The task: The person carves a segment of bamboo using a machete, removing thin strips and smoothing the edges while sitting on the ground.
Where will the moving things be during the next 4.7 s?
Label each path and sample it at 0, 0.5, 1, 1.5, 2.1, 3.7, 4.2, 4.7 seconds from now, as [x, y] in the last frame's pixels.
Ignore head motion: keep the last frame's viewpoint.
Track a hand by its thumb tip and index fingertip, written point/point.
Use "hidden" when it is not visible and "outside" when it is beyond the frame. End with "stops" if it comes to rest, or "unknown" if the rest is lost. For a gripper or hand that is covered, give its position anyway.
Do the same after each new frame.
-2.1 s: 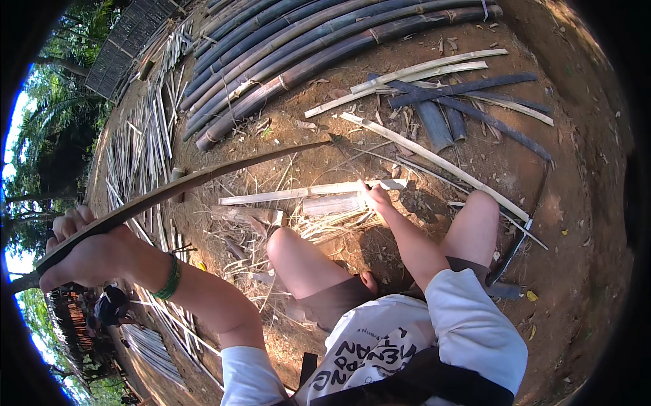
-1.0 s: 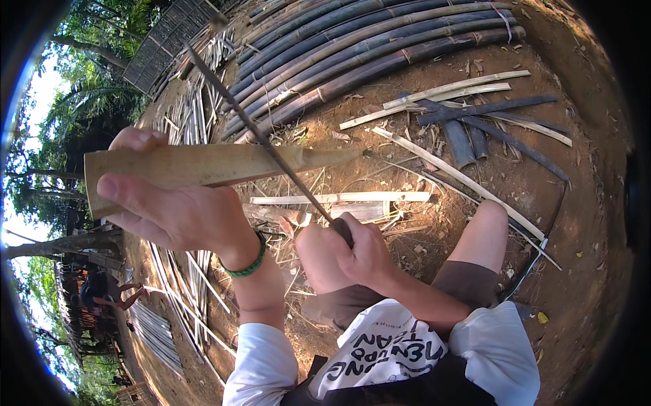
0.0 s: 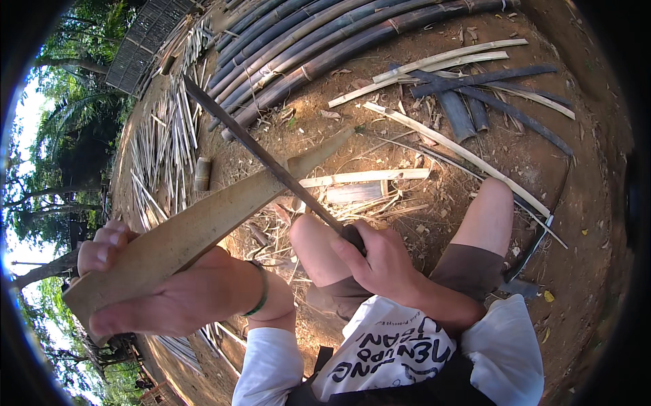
split bamboo slat with dark skin: [236, 201] [234, 206] [242, 215] [252, 211] [257, 203] [231, 214] [213, 247] [248, 218]
machete with wooden handle: [280, 173] [279, 165] [316, 167] [265, 196] [341, 157] [266, 196] [244, 236] [326, 161]
left hand: [105, 348]/[96, 268] [104, 360]/[94, 275] [102, 330]/[93, 298] [108, 319]/[78, 312] [112, 343]/[94, 305] [118, 324]/[128, 283] [128, 332]/[134, 294] [137, 348]/[142, 304]
right hand: [337, 241]/[354, 241] [333, 233]/[352, 230] [358, 216]/[371, 228] [340, 242]/[357, 244] [362, 194]/[374, 207] [324, 243]/[344, 240] [313, 257]/[334, 250] [346, 204]/[358, 213]

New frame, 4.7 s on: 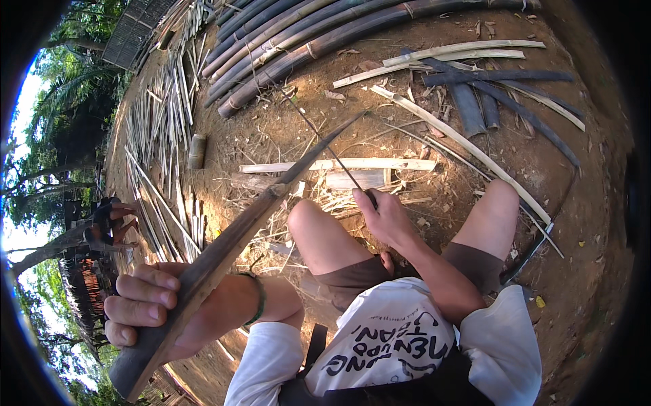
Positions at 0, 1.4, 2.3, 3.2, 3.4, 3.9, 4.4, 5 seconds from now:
split bamboo slat with dark skin: [244, 225] [260, 217] [258, 197] [257, 178] [264, 169] [259, 174] [249, 173] [238, 171]
machete with wooden handle: [331, 151] [347, 140] [302, 149] [340, 133] [378, 133] [355, 135] [372, 134] [352, 140]
left hand: [133, 374]/[132, 332] [137, 376]/[141, 345] [135, 363]/[91, 307] [98, 305]/[106, 279] [95, 304]/[104, 280] [96, 300]/[107, 281] [75, 287]/[96, 285] [76, 272]/[98, 281]
right hand: [351, 200]/[361, 208] [368, 174]/[376, 192] [345, 187]/[356, 193] [368, 164]/[375, 172] [385, 149]/[393, 170] [378, 164]/[387, 173] [383, 156]/[393, 172] [374, 166]/[384, 182]

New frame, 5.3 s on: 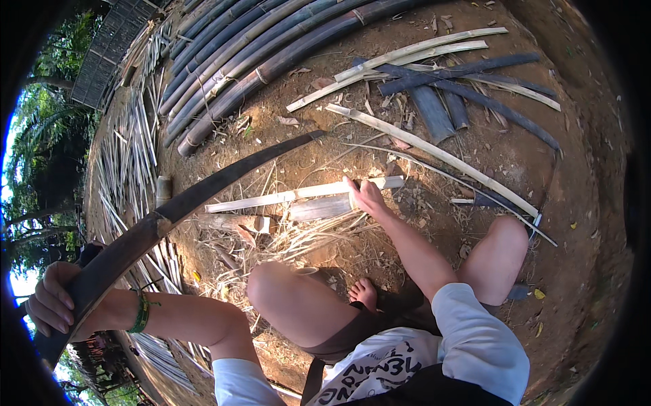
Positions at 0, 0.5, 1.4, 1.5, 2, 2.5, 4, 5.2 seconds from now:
split bamboo slat with dark skin: [173, 211] [179, 191] [179, 194] [180, 194] [177, 181] [173, 183] [160, 171] [138, 168]
machete with wooden handle: [334, 162] [342, 161] [339, 156] [338, 159] [337, 161] [331, 167] [301, 147] [351, 162]
right hand: [344, 180]/[359, 194] [349, 180]/[364, 195] [346, 178]/[360, 185] [347, 176]/[359, 188] [346, 184]/[357, 200] [345, 188]/[356, 207] [325, 179]/[341, 192] [356, 184]/[371, 191]

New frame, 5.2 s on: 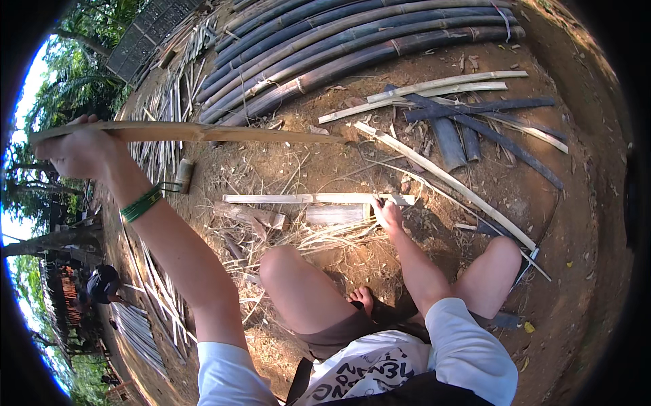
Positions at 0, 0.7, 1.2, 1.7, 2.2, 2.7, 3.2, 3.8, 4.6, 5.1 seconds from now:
split bamboo slat with dark skin: [193, 132] [355, 55] [374, 86] [193, 162] [191, 141] [186, 164] [224, 177] [227, 187] [231, 182] [223, 187]
machete with wooden handle: [366, 178] [422, 22] [492, 85] [408, 165] [385, 184] [281, 161] [307, 171] [333, 187] [348, 195] [307, 181]
right hand: [368, 197]/[380, 207] [350, 84]/[370, 87] [451, 53]/[446, 67] [395, 178]/[395, 192] [385, 226]/[386, 226] [313, 216]/[319, 224] [322, 213]/[332, 223] [346, 214]/[356, 224] [350, 211]/[361, 219] [342, 213]/[354, 218]

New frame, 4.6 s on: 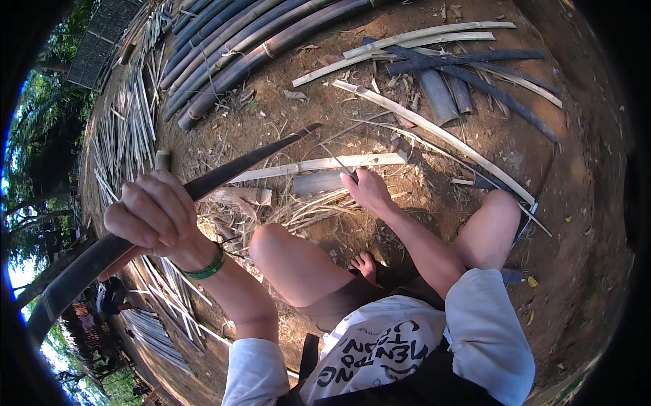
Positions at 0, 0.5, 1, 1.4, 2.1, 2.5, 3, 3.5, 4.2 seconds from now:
split bamboo slat with dark skin: [198, 188] [191, 195] [184, 200] [184, 207] [201, 208] [207, 209] [156, 220] [171, 209] [175, 210]
machete with wooden handle: [338, 161] [291, 152] [331, 154] [323, 154] [311, 152] [291, 155] [310, 143] [291, 156] [320, 147]
left hand: [105, 281]/[148, 242] [109, 258]/[149, 249] [116, 251]/[149, 251] [115, 247]/[146, 249] [136, 286]/[154, 253] [144, 296]/[166, 270] [129, 270]/[167, 242] [136, 250]/[171, 232] [145, 227]/[172, 237]
right hand: [342, 178]/[354, 185] [334, 182]/[347, 186] [340, 174]/[353, 179] [341, 173]/[352, 173] [336, 175]/[350, 176] [341, 180]/[355, 176] [350, 170]/[366, 170] [337, 190]/[352, 191] [349, 176]/[362, 180]

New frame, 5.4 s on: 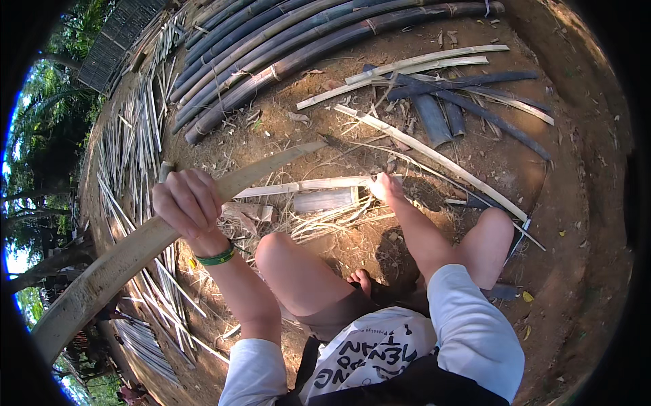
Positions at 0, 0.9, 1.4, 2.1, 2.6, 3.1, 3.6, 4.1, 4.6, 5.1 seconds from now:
split bamboo slat with dark skin: [198, 201] [212, 197] [210, 206] [216, 202] [203, 145] [204, 146] [199, 138] [203, 144] [205, 141] [190, 125]
machete with wooden handle: [364, 164] [322, 163] [308, 167] [333, 164] [313, 159] [299, 154] [314, 156] [333, 159] [336, 160] [320, 160]
left hand: [164, 233]/[189, 236] [153, 247]/[182, 254] [160, 249]/[181, 257] [160, 249]/[186, 258] [126, 173]/[163, 135] [128, 157]/[161, 131] [121, 162]/[157, 130] [122, 186]/[167, 148] [123, 178]/[168, 143] [126, 118]/[158, 99]
right hand: [365, 179]/[377, 185] [343, 188]/[353, 192] [344, 185]/[354, 186] [358, 182]/[368, 182] [326, 191]/[340, 198] [318, 189]/[331, 193] [329, 184]/[341, 186] [335, 180]/[345, 180] [345, 182]/[354, 184] [336, 187]/[346, 186]

